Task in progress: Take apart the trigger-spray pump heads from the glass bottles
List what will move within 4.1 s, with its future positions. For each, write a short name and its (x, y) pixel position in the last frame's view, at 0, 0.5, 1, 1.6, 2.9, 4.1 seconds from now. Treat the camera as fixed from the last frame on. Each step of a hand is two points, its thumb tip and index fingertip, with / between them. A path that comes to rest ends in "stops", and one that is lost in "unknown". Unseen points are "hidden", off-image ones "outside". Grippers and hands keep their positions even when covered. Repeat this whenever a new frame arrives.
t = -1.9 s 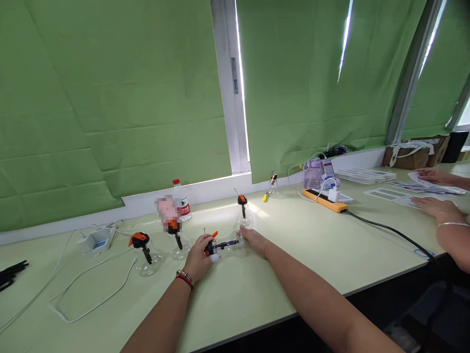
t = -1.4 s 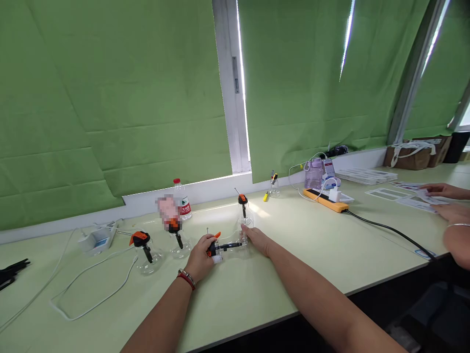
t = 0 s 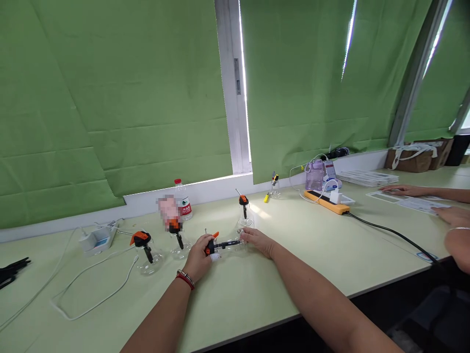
left hand: (217, 255)/(218, 240) (217, 252)/(216, 238) (216, 252)/(216, 238) (217, 252)/(217, 238) (218, 253)/(217, 239) (211, 237)/(214, 247)
right hand: (241, 233)/(238, 237) (242, 240)/(237, 223) unknown

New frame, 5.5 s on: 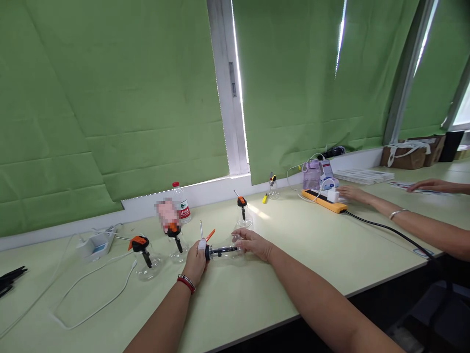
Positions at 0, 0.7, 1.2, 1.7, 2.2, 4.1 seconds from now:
left hand: (205, 239)/(208, 250) (204, 239)/(208, 249) (204, 239)/(208, 250) (205, 239)/(209, 248) (204, 239)/(208, 249) (202, 240)/(186, 227)

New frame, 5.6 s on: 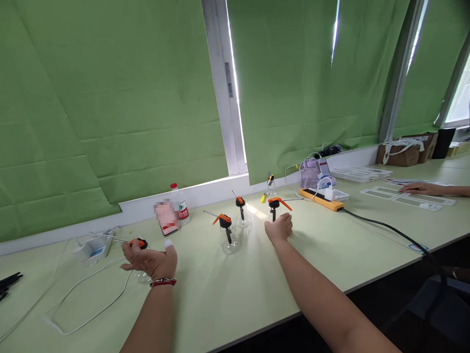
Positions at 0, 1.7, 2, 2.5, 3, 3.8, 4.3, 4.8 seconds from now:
glass spray bottle with black and orange trigger: (228, 233) (261, 218) stops
black and orange trigger pump head: (140, 247) (204, 239) (203, 236) (209, 246) (209, 248) (203, 253) stops
clear glass bottle: (146, 272) (209, 258) (207, 258) (208, 273) (208, 275) (202, 277) stops
left hand: (169, 244)/(136, 240) (212, 253)/(206, 237) (209, 254)/(209, 240) (203, 265)/(215, 254) (207, 258)/(216, 251) (206, 244)/(206, 245) stops
right hand: (268, 222)/(287, 212) (251, 224)/(265, 217) (252, 218)/(274, 206) (235, 232)/(237, 247) (235, 233)/(238, 245) (225, 234)/(228, 242) (228, 234)/(232, 241) (227, 241)/(229, 241)

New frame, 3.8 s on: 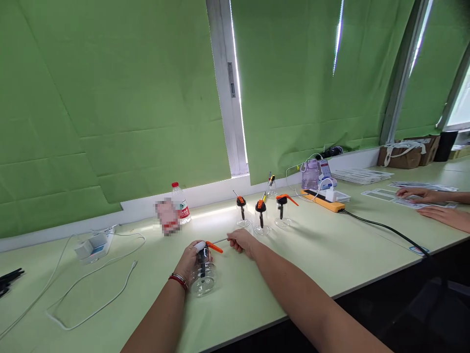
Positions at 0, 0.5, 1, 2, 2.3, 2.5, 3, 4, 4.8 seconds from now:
black and orange trigger pump head: (203, 252) (203, 253) (204, 252) (195, 249) (193, 247) (196, 243) (198, 249) stops
clear glass bottle: (203, 276) (203, 276) (203, 277) (203, 267) (208, 261) (213, 249) (216, 249) (215, 250) (214, 253)
left hand: (207, 243)/(207, 244) (208, 243)/(207, 246) (208, 243)/(207, 245) (194, 240)/(193, 239) (190, 238)/(188, 236) (195, 237)/(193, 235) (196, 237)/(196, 247) stops
right hand: (226, 234)/(229, 241) (229, 233)/(232, 241) (228, 240)/(230, 240) (235, 234)/(235, 235) (219, 246)/(222, 259) (218, 247)/(220, 249) (219, 262)/(218, 237) (217, 264)/(214, 233) (222, 264)/(205, 244)

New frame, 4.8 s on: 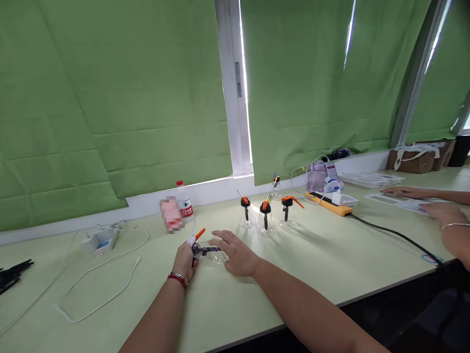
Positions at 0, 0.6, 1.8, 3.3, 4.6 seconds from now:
black and orange trigger pump head: (198, 249) (199, 250) (196, 249) (201, 251) (217, 251)
clear glass bottle: (217, 253) (218, 255) (270, 244) (268, 224) (268, 224)
left hand: (197, 237)/(196, 246) (197, 239)/(197, 246) (194, 237)/(192, 247) (201, 241)/(201, 248) (219, 250)/(217, 259)
right hand: (226, 264)/(209, 243) (224, 266)/(210, 246) (273, 259)/(274, 233) (224, 266)/(216, 251) (236, 249)/(234, 246)

